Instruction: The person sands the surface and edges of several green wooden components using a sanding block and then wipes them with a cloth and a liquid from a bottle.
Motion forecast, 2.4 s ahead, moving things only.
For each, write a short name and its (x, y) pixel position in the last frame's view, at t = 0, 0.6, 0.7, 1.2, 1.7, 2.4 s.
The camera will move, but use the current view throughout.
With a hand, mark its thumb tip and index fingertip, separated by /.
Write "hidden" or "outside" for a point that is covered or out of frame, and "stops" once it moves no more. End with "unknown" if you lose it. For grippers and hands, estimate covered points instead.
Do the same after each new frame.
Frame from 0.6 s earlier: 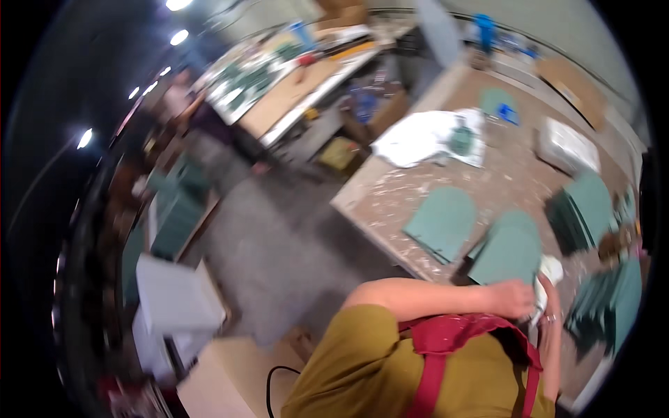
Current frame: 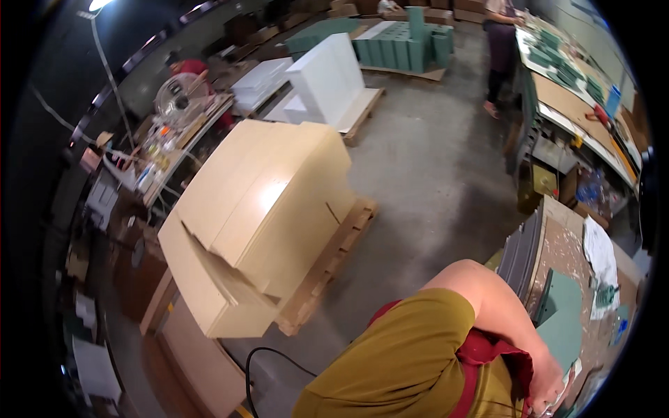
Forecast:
green arch-shaped wooden panel: (561, 332) (547, 298) (532, 349) (534, 345) (527, 381) (547, 390)
small white wiping cloth: (570, 378) (563, 346) (559, 353) (547, 387) (571, 382) hidden
left hand: (533, 395)/(540, 392) (537, 346)/(550, 336) (545, 333)/(558, 318) (553, 316)/(555, 310) (563, 370)/(568, 370) (565, 382)/(572, 375)
right hand: (566, 348)/(558, 337) (555, 316)/(542, 302) (562, 323)/(549, 308) (549, 377)/(550, 369) (561, 379)/(572, 383) unknown

